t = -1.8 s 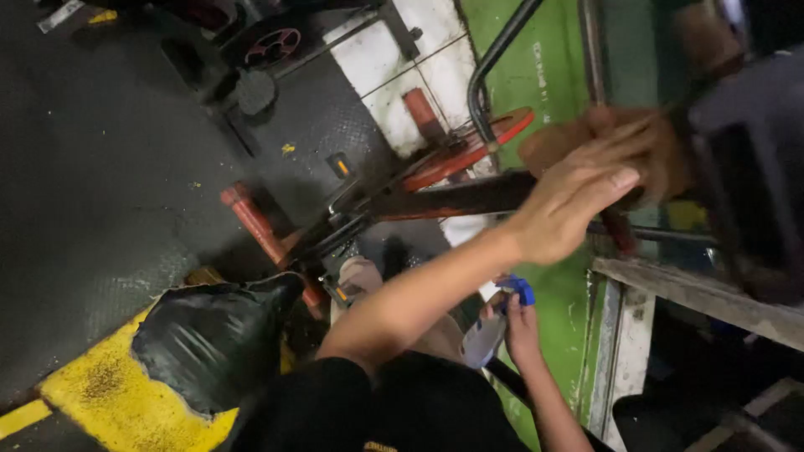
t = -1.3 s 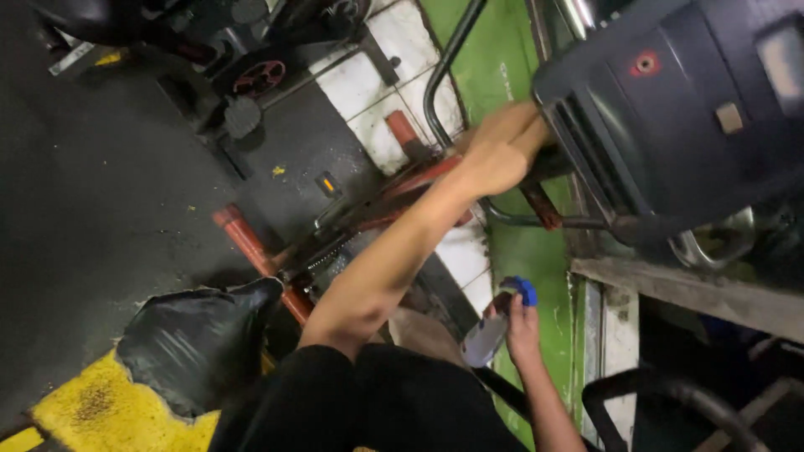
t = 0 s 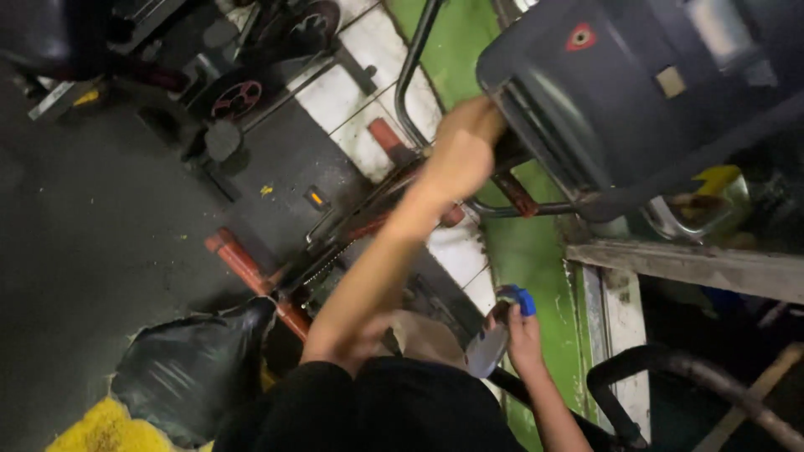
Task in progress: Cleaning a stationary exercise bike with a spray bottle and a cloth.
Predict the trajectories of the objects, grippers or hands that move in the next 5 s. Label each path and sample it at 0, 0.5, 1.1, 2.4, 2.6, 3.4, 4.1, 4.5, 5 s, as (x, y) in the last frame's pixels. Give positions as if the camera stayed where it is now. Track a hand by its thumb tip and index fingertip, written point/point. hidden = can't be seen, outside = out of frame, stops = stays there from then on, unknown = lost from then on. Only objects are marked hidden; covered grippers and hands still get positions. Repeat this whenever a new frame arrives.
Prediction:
clear spray bottle with blue trigger: (495, 335) (501, 320) (478, 318) (474, 330) (475, 335) (488, 340) (488, 352) (496, 362) (506, 362)
brown cloth: (474, 122) (369, 189) (483, 128) (357, 212) (439, 175) (357, 213) (487, 199) (728, 134) (444, 234)
left hand: (496, 119)/(506, 104) (372, 196)/(377, 198) (487, 179)/(490, 162) (380, 198)/(384, 199) (434, 182)/(438, 178) (366, 211)/(370, 216) (509, 251)/(501, 243) (655, 212)/(733, 134) (430, 247)/(432, 231)
right hand: (514, 304)/(497, 300) (516, 286)/(501, 284) (501, 286)/(487, 278) (491, 295)/(477, 288) (494, 299)/(479, 296) (503, 307)/(490, 300) (514, 317)/(504, 308) (525, 329)/(507, 308) (540, 332)/(523, 310)

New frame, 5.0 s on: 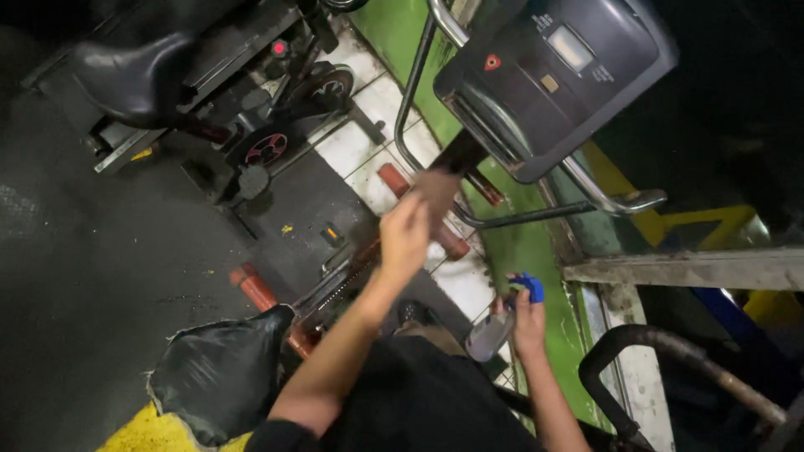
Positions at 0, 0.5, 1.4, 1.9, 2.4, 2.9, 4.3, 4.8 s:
clear spray bottle with blue trigger: (499, 321) (484, 310) (500, 276) (516, 306) (418, 261) (356, 285) (303, 324) (389, 341)
brown cloth: (433, 196) (447, 147) (434, 179) (425, 240) (486, 262) (435, 318) hidden hidden
left hand: (423, 205)/(424, 195) (456, 171)/(441, 152) (500, 206)/(505, 180) (479, 242)/(476, 247) (460, 293)/(447, 277) (389, 290)/(375, 268) (325, 313)/(305, 297) (409, 363)/(391, 349)
right hand: (524, 290)/(511, 277) (508, 279)/(495, 266) (530, 225)/(518, 234) (549, 265)/(533, 259) (468, 268)/(485, 246) (454, 315)/(442, 306) (427, 293)/(437, 271) (413, 286)/(414, 277)

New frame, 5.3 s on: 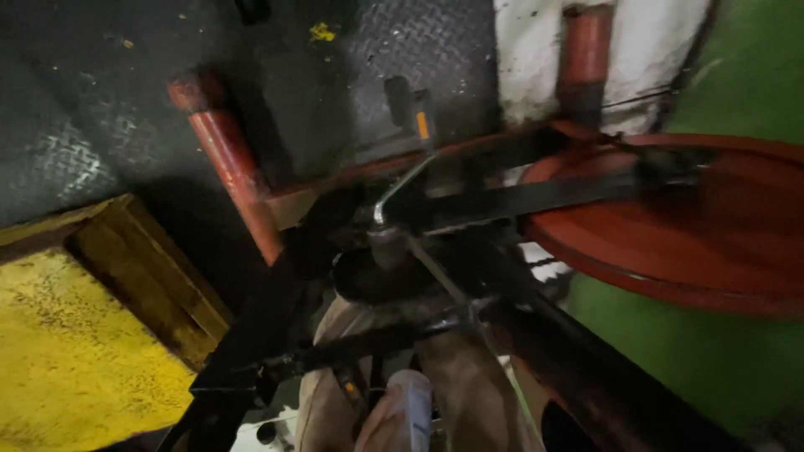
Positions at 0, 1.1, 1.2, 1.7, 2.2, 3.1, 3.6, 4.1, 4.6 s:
brown cloth: hidden hidden hidden hidden hidden hidden (727, 306) outside (533, 229)

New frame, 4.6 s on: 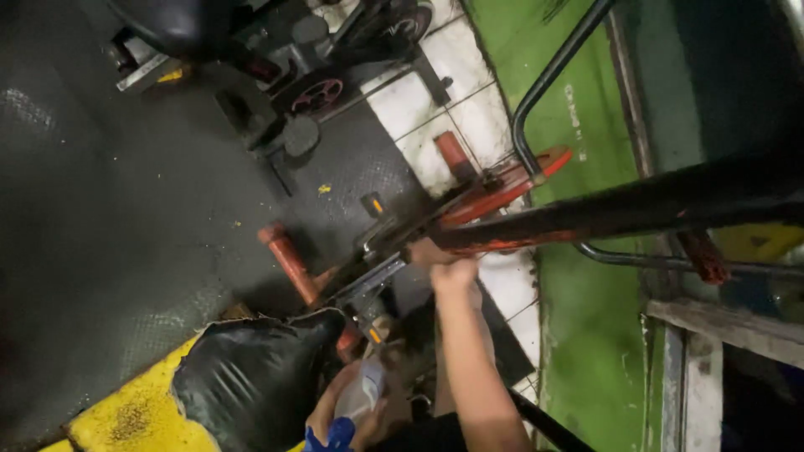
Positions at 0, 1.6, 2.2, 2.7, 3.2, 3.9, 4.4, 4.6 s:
clear spray bottle with blue trigger: (352, 403) (352, 399) (360, 393) (343, 379) (329, 366) (360, 405) (404, 378) (430, 349)
brown cloth: (433, 252) (462, 276) (561, 271) (410, 256) (514, 268) outside outside outside
left hand: (378, 432)/(353, 393) (370, 431)/(352, 396) (385, 401)/(367, 361) unknown
right hand: (475, 229)/(453, 216) (478, 280)/(485, 269) (580, 270)/(572, 262) (450, 258)/(427, 241) (565, 290)/(534, 266) outside outside outside

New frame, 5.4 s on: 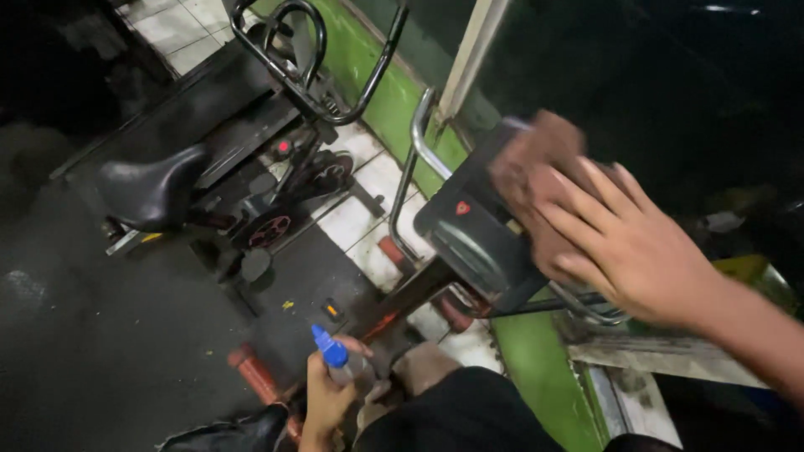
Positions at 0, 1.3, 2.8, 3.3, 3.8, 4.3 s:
clear spray bottle with blue trigger: (344, 360) (350, 351) (381, 347) (518, 281) (762, 221) (731, 221)
brown cloth: (546, 188) (535, 205) (610, 115) (580, 172) (575, 176) (582, 205)
left hand: (366, 374)/(357, 350) (377, 359)/(367, 343) (411, 364)/(407, 333) (519, 287)/(512, 251) (613, 205)/(557, 128) (603, 220)/(560, 151)
right hand: (555, 266)/(539, 207) (511, 188)/(504, 135) (588, 229)/(600, 169) (593, 286)/(567, 193) outside/(782, 174) (784, 200)/(731, 186)

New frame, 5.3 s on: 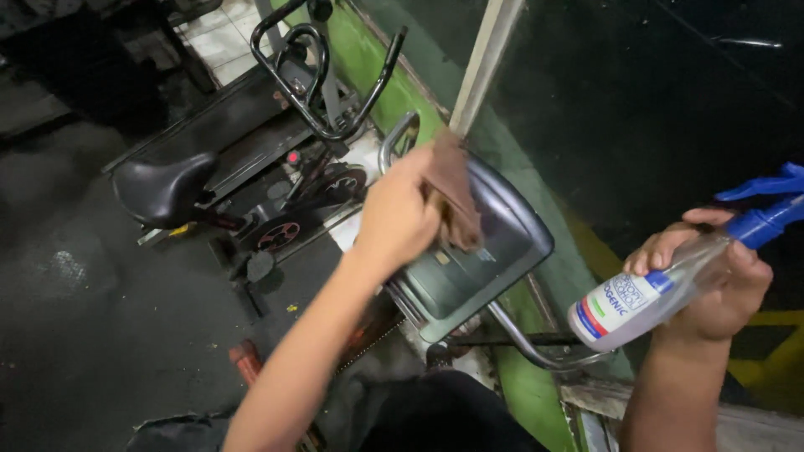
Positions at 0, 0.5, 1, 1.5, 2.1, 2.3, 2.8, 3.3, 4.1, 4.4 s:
clear spray bottle with blue trigger: (672, 279) (673, 277) (659, 283) (638, 284) (644, 283) (668, 267) (666, 291) (613, 302) (586, 275) (582, 278)
brown cloth: (452, 195) (539, 280) (535, 217) (461, 183) (511, 170) (587, 274) (543, 225) (478, 166) (490, 150) (462, 201)
left hand: (449, 177)/(447, 145) (533, 224)/(530, 191) (573, 250)/(554, 182) (466, 197)/(458, 183) (559, 196)/(539, 152) (594, 295)/(577, 283) (586, 299)/(588, 214) (473, 168)/(466, 161) (561, 200)/(561, 162) (464, 226)/(465, 171)
right hand: (736, 258)/(688, 238) (743, 256)/(695, 237) (713, 255)/(671, 239) (682, 252)/(638, 239) (689, 256)/(642, 240) (695, 253)/(649, 240) (717, 266)/(670, 248) (617, 280)/(598, 245) (554, 261)/(561, 238) (551, 264)/(560, 232)

